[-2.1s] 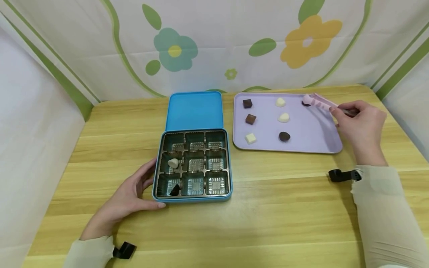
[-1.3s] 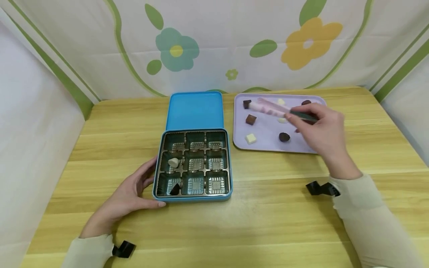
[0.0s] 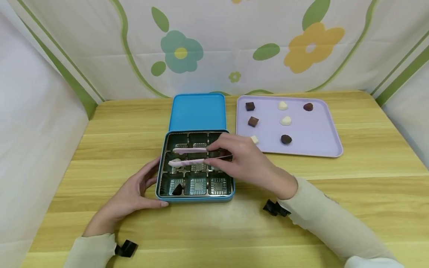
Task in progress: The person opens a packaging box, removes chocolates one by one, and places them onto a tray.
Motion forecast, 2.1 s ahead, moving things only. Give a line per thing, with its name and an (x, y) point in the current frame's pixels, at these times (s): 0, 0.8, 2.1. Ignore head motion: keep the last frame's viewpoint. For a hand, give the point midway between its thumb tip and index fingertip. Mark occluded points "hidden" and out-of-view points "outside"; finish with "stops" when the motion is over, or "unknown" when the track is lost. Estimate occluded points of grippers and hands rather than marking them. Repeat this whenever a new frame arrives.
pink-tipped metal tongs: (202, 156) (186, 157) (202, 155)
right hand: (206, 159) (185, 160) (206, 155)

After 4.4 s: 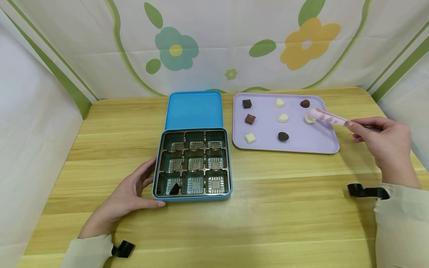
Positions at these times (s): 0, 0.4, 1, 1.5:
pink-tipped metal tongs: (343, 122) (343, 121) (312, 118) (264, 125)
right hand: (351, 122) (351, 121) (321, 118) (272, 127)

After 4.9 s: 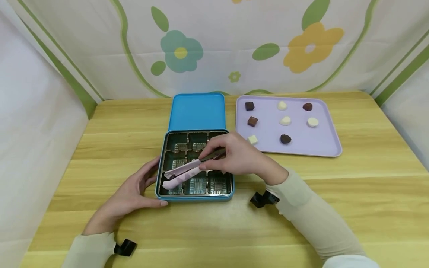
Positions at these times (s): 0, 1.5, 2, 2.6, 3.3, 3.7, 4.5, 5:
pink-tipped metal tongs: (196, 167) (306, 139) (345, 140) (349, 146) (355, 142) (330, 144) (289, 167) (291, 170)
dark ridged chocolate: (170, 179) hidden hidden (314, 141) stops
right hand: (200, 167) (313, 139) (354, 141) (360, 147) (364, 142) (339, 145) (293, 170) (295, 175)

